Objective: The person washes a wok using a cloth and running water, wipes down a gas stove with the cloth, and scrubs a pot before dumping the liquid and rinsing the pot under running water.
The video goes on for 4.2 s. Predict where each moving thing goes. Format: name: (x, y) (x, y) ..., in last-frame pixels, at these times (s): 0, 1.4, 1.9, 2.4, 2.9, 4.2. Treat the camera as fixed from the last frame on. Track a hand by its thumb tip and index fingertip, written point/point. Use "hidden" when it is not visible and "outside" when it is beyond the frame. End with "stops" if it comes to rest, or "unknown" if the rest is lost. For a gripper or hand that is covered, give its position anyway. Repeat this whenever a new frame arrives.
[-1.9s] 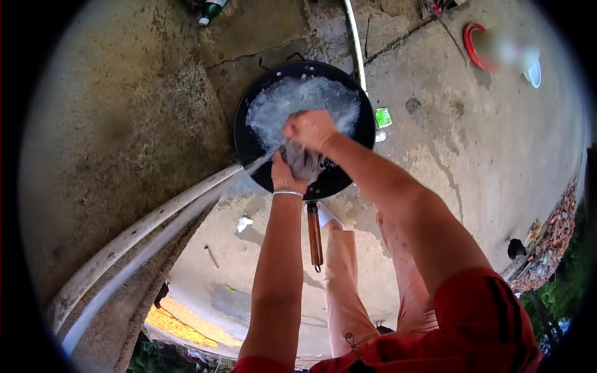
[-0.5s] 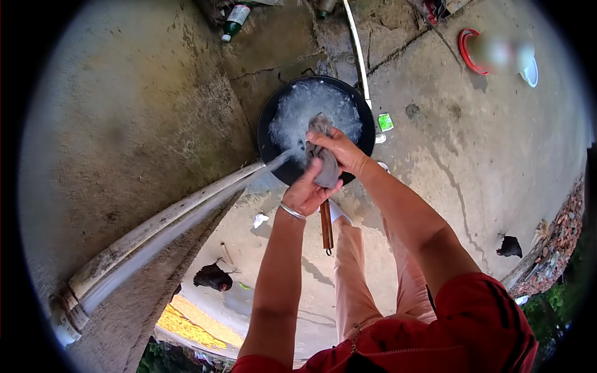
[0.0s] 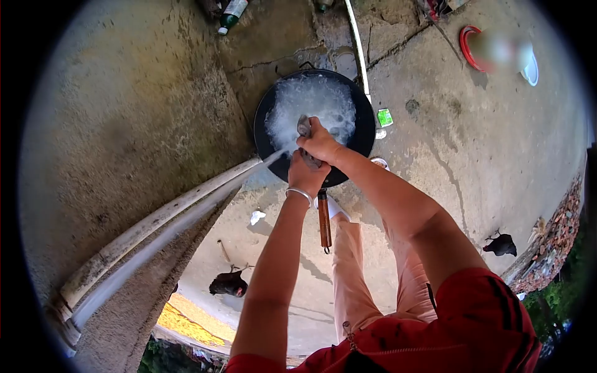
grey striped cloth: (308, 143) (311, 164) (323, 175) (319, 192) (273, 282) (287, 291)
left hand: (325, 160)/(307, 149) (329, 167)/(331, 165) (341, 177)/(340, 178) (329, 207)/(317, 204) (289, 291)/(285, 293) (300, 299)/(296, 302)
right hand: (299, 141)/(305, 125) (296, 142)/(296, 140) (304, 167)/(300, 160) (295, 161)/(298, 143) unknown

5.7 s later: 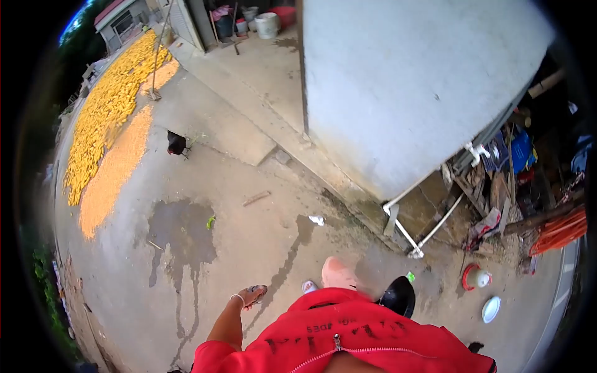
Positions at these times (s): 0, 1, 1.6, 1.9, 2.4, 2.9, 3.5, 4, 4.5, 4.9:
grey striped cloth: (255, 296) hidden (193, 110) (201, 79) (224, 42) (241, 20) (272, 7) outside (279, 2) outside
black wok with wooden handle: (398, 298) (243, 104) (256, 61) (259, 40) (283, 14) outside outside outside outside outside
left hand: (265, 290)/(256, 299) (183, 168)/(190, 172) (192, 109)/(192, 113) (202, 77)/(202, 81) (214, 41)/(214, 45) (243, 19)/(242, 22) (270, 4)/(268, 7) outside (282, 2)/(282, 3) outside
right hand: (398, 332)/(398, 333) (247, 116)/(248, 115) (252, 67)/(252, 69) (257, 43)/(258, 43) (276, 18)/(276, 19) outside outside outside outside outside

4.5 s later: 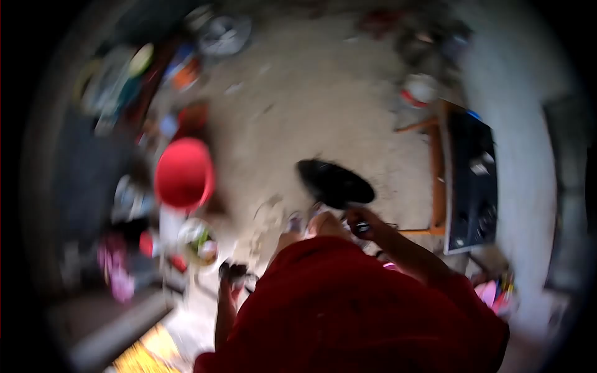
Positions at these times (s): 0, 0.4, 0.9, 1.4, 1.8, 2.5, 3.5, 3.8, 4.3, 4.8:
grey striped cloth: (237, 273) (238, 217) (275, 135) (305, 94) (350, 91) (321, 148) (362, 194) (332, 202) (352, 194) (409, 176)
black wok with wooden handle: (335, 184) (358, 136) (384, 96) (392, 58) (383, 36) (330, 39) (188, 236) (195, 251) (207, 255) (207, 255)
left hand: (240, 267)/(246, 272) (236, 206)/(242, 212) (284, 128)/(287, 134) (300, 88)/(300, 90) (353, 85)/(351, 89) (327, 150)/(322, 157) (371, 192)/(371, 195) (348, 193)/(345, 198) (351, 194)/(356, 197) (402, 136)/(404, 143)
right hand: (350, 211)/(353, 216) (367, 166)/(370, 169) (387, 113)/(389, 117) (399, 71)/(402, 73) (402, 57)/(406, 58) (358, 44)/(361, 42) (219, 214)/(220, 210) (223, 222)/(224, 218) (267, 202)/(268, 205) (411, 169)/(417, 170)

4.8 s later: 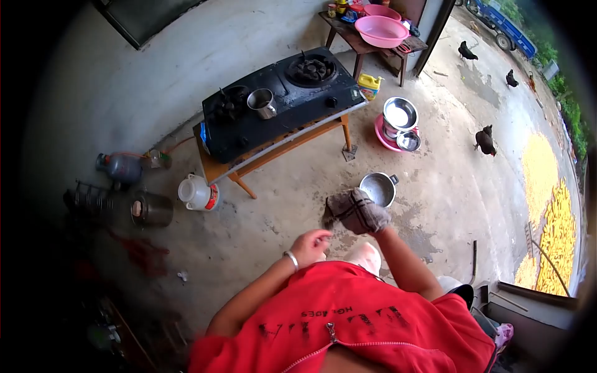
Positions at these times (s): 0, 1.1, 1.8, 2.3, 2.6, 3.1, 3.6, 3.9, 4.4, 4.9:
grey striped cloth: (356, 211) (282, 82) (264, 70) (275, 91) (272, 91) (277, 89) (334, 83) (347, 72) (348, 73) (320, 49)
stainless steel mug: (262, 103) (251, 157) (231, 209) (229, 202) (233, 207) (229, 193) (234, 177) (236, 183) (253, 173) (260, 179)
left hand: (325, 242)/(329, 235) (254, 163)/(259, 166) (235, 218)/(239, 218) (232, 210)/(236, 212) (238, 215)/(241, 217) (232, 201)/(234, 205) (235, 184)/(236, 188) (236, 190)/(238, 194) (252, 182)/(256, 185) (261, 187)/(266, 190)
right hand: (347, 211)/(343, 203) (278, 103)/(275, 90) (249, 84)/(249, 75) (276, 114)/(270, 105) (260, 89)/(255, 81) (269, 104)/(265, 94) (328, 93)/(329, 81) (339, 74)/(341, 65) (348, 78)/(350, 68) (317, 50)/(317, 43)

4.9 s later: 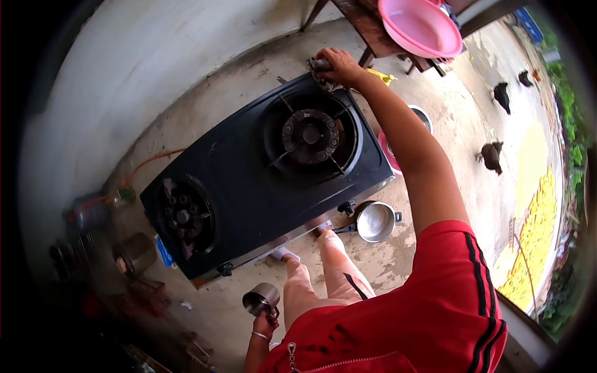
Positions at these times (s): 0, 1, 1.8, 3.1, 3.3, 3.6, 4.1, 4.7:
grey striped cloth: (323, 73) (215, 140) (190, 170) (229, 247) (259, 220) (210, 256) (174, 270) (151, 173)
stainless steel mug: (261, 299) (264, 321) (266, 325) (158, 250) (153, 263) (148, 265) (150, 252) (153, 252)
left hand: (265, 307)/(272, 312) (271, 324)/(276, 328) (273, 329)/(278, 331) (164, 259)/(170, 251) (160, 264)/(167, 255) (153, 266)/(163, 259) (157, 257)/(160, 259) (159, 258)/(161, 258)
right hand: (318, 77)/(316, 59) (209, 144)/(207, 137) (191, 176)/(177, 173) (245, 257)/(228, 244) (263, 232)/(257, 214) (217, 272)/(207, 254) (180, 282)/(171, 270) (150, 178)/(152, 168)

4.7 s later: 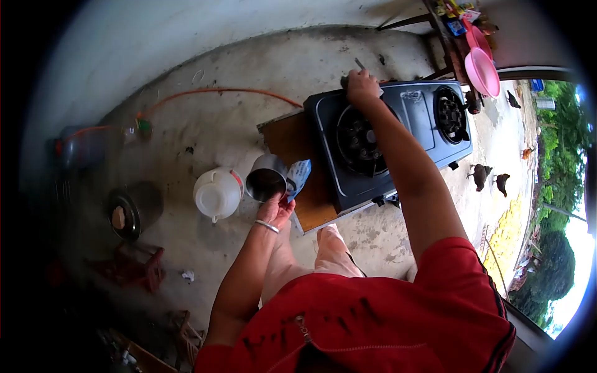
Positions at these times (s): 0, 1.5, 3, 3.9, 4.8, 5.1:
grey striped cloth: (353, 81) (389, 88) (415, 184) (424, 180) (363, 205) (366, 202)
stainless steel mug: (267, 179) (291, 189) (295, 203) (283, 215) (236, 221) (238, 227)
blue plastic packet: (298, 178) (330, 178) (328, 186) stops
left hand: (280, 187)/(282, 188) (299, 197)/(306, 198) (293, 217)/(300, 223) (280, 230)/(287, 236) (235, 235)/(239, 242) (240, 241)/(243, 247)
right hand: (351, 85)/(353, 77) (389, 92)/(381, 78) (409, 188)/(418, 183) (420, 189)/(428, 184) (350, 214)/(364, 211) (364, 207)/(372, 204)

